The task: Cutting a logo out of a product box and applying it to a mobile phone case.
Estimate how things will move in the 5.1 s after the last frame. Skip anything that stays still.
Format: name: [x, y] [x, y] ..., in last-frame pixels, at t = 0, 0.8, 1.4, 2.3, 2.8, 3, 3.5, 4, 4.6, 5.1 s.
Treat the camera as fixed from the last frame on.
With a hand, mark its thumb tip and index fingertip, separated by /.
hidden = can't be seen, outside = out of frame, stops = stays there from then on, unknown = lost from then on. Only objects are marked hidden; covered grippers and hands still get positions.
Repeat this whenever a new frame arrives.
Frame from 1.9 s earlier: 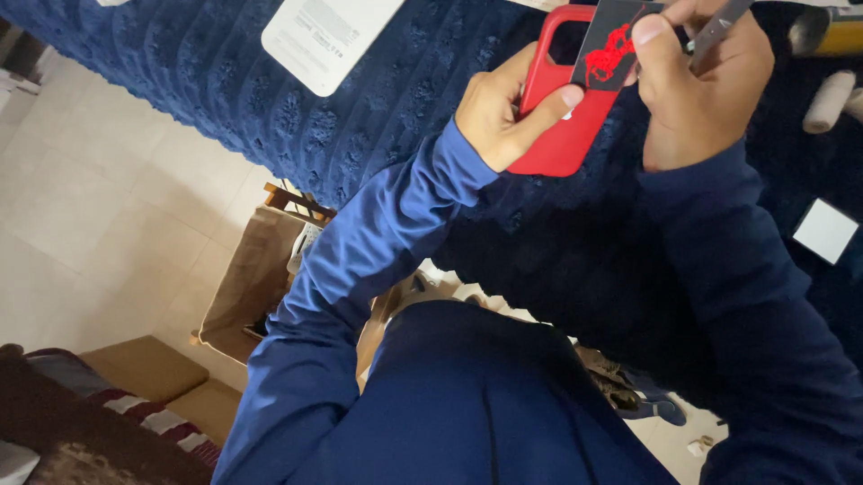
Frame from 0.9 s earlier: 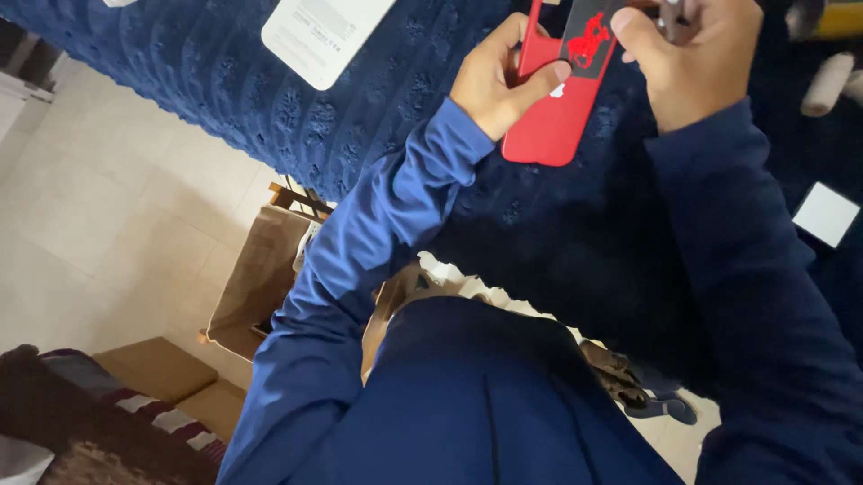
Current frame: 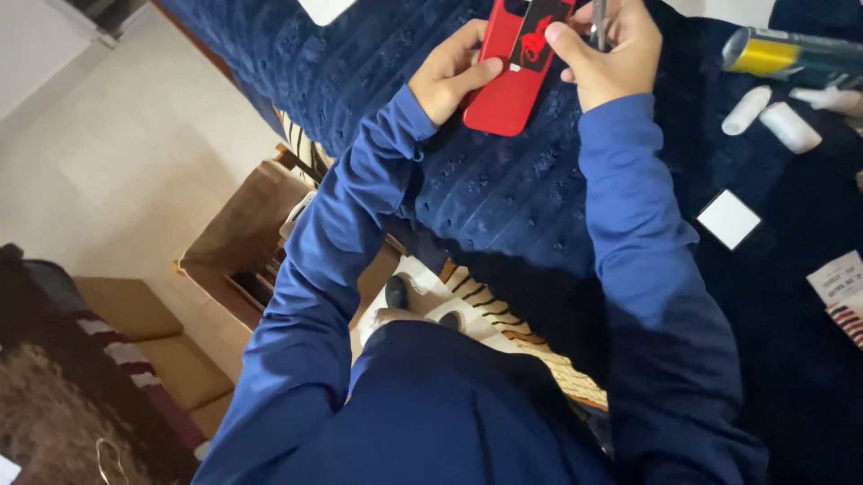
red phone case: [512, 65] [548, 53] [537, 46] [424, 75] hidden hidden hidden hidden hidden hidden
black cutout with large red polo logo: [537, 36] [584, 26] [536, 53] [411, 82] hidden hidden hidden hidden hidden hidden
metal scissors: [599, 22] [649, 26] [601, 31] [590, 12] [400, 285] [342, 369] outside outside outside outside
left hand: [500, 64]/[514, 42] [554, 46]/[553, 0] [528, 32]/outside [376, 88]/[362, 86] outside outside outside outside outside outside
right hand: [555, 27]/[582, 14] [593, 38]/[607, 27] [564, 67]/[561, 70] [600, 43]/[605, 42] [385, 234]/[385, 225] [273, 371]/[282, 360] outside outside outside outside

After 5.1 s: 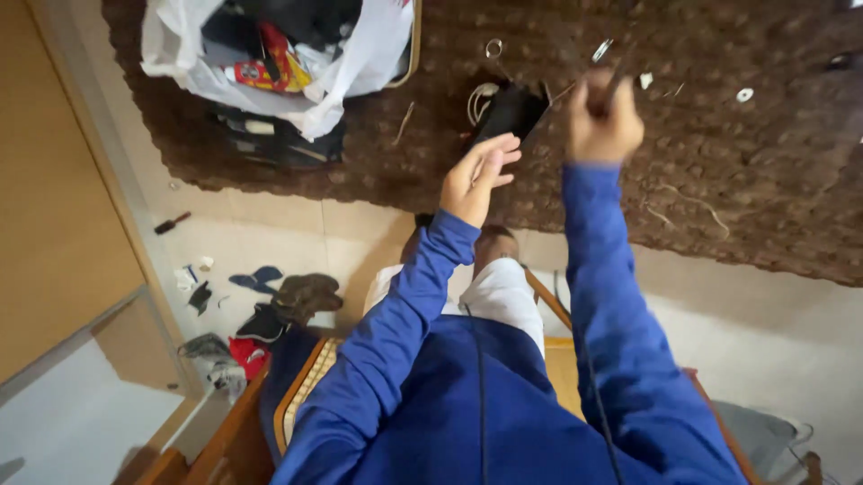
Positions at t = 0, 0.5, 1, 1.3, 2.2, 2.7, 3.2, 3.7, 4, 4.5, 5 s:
metal scissors: [614, 86] [654, 363] outside outside outside outside outside outside outside outside outside
black card with small red polo logo: [515, 115] [546, 258] [465, 411] [439, 453] outside outside outside outside outside outside outside
left hand: [500, 152]/[512, 140] [563, 340]/[580, 293] outside outside outside outside outside outside outside outside outside
right hand: [578, 89]/[588, 83] [590, 341]/[613, 324] outside outside outside outside outside outside outside outside outside

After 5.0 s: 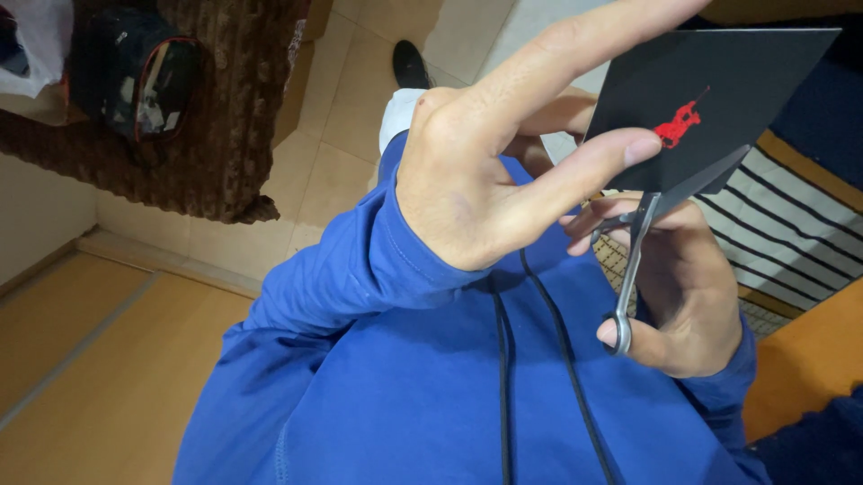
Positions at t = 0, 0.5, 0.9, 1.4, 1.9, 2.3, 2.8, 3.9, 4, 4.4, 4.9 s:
metal scissors: [647, 210] [646, 210] [652, 216] [656, 218] [659, 219] [660, 220] [659, 221] [663, 227] [662, 224] [699, 323] [656, 261]
black card with small red polo logo: [684, 121] [683, 121] [691, 127] [695, 131] [721, 137] [726, 139] [720, 141] [699, 146] [691, 143] [623, 127] [617, 163]
left hand: [613, 145]/[646, 13] [600, 154]/[644, 31] [608, 155]/[658, 27] [577, 134]/[608, 12] [434, 113]/[434, 62] [423, 132]/[422, 81] [426, 141]/[423, 88] [587, 169]/[586, 8] [626, 171]/outside [572, 141]/outside [603, 132]/[628, 46]
right hand: [596, 330]/[620, 222] [587, 323]/[622, 227] [588, 315]/[622, 231] [594, 305]/[624, 227] [595, 294]/[620, 223] [599, 294]/[623, 227] [599, 291]/[620, 228] [616, 288]/[644, 231] [617, 287]/[637, 232] [660, 410]/[625, 319] [638, 370]/[616, 282]

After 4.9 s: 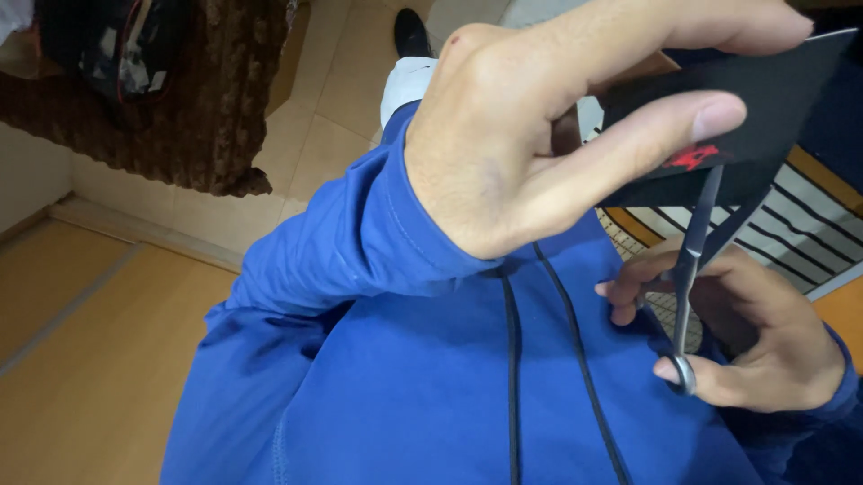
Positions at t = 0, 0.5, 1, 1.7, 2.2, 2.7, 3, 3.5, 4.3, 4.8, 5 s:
metal scissors: [690, 256] [699, 254] [693, 249] [687, 241] [684, 240] [679, 239] [677, 237] [674, 234] [565, 242] [484, 210] [484, 222]
black card with small red polo logo: [708, 148] [711, 161] [715, 165] [715, 170] [712, 174] [706, 175] [708, 178] [709, 172] [409, 120] [234, 88] [333, 123]
left hand: [694, 110]/[748, 4] [685, 109]/[749, 54] [674, 134]/[774, 68] [658, 140]/[758, 77] [649, 148]/[757, 86] [636, 155]/[745, 95] [636, 153]/[748, 92] [669, 144]/[751, 75] [352, 123]/outside [236, 103]/outside [321, 141]/outside
right hand: [664, 368]/[646, 276] [660, 356]/[639, 271] [650, 350]/[637, 267] [642, 337]/[627, 262] [654, 334]/[631, 256] [654, 330]/[635, 249] [651, 324]/[639, 250] [645, 311]/[639, 243] [564, 356]/[528, 254] [504, 319]/[453, 216] [494, 328]/[454, 233]

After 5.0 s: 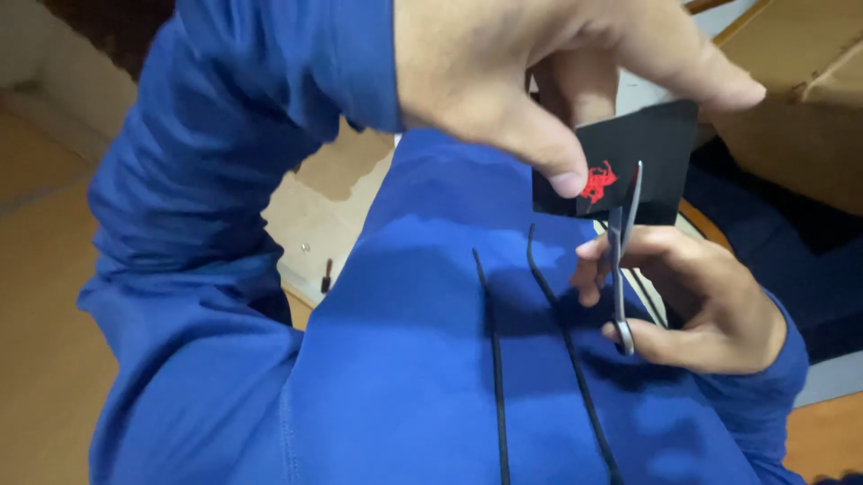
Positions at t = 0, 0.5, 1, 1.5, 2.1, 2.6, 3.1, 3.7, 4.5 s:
metal scissors: [618, 242] [580, 214] [491, 188] [466, 154] outside outside outside outside outside
black card with small red polo logo: [607, 175] [538, 150] [373, 150] [349, 125] outside hidden hidden outside outside
left hand: [578, 183]/[733, 77] [507, 149]/[642, 36] [356, 153]/[403, 28] [342, 131]/[352, 6] outside outside outside outside outside
right hand: [618, 329]/[591, 250] [583, 304]/[553, 231] [510, 266]/[468, 207] [489, 228]/[448, 172] [308, 61]/[265, 17] outside outside outside outside

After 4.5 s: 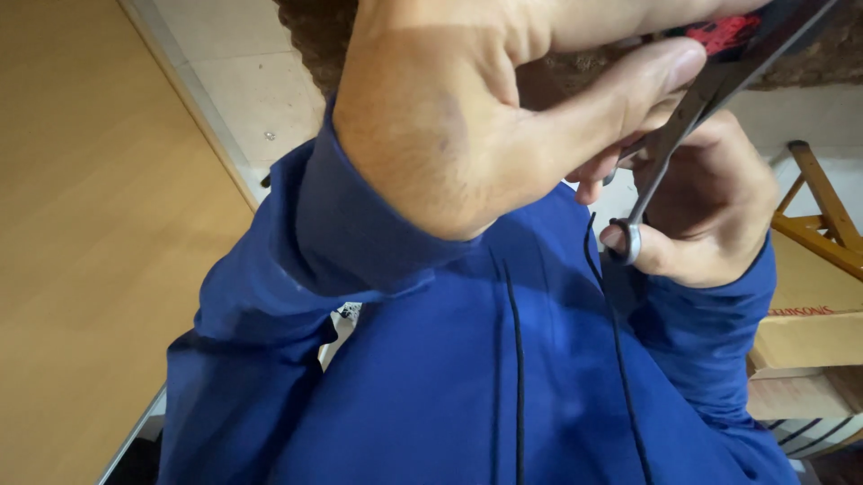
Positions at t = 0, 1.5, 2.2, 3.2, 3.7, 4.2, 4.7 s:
metal scissors: [694, 105] [666, 36] outside [798, 97] [838, 154] [822, 187] [659, 278]
black card with small red polo logo: [721, 32] hidden outside [648, 110] [672, 138] [687, 194] [732, 279]
left hand: [655, 77]/[681, 17] outside outside [625, 159]/[611, 91] [649, 190]/[620, 130] [652, 228]/[643, 174] [688, 277]/[689, 224]
right hand: [609, 241]/[641, 145] [596, 100]/[635, 48] [548, 39]/outside [658, 201]/[705, 118] [686, 246]/[737, 165] [676, 267]/[723, 194] [593, 360]/[610, 274]

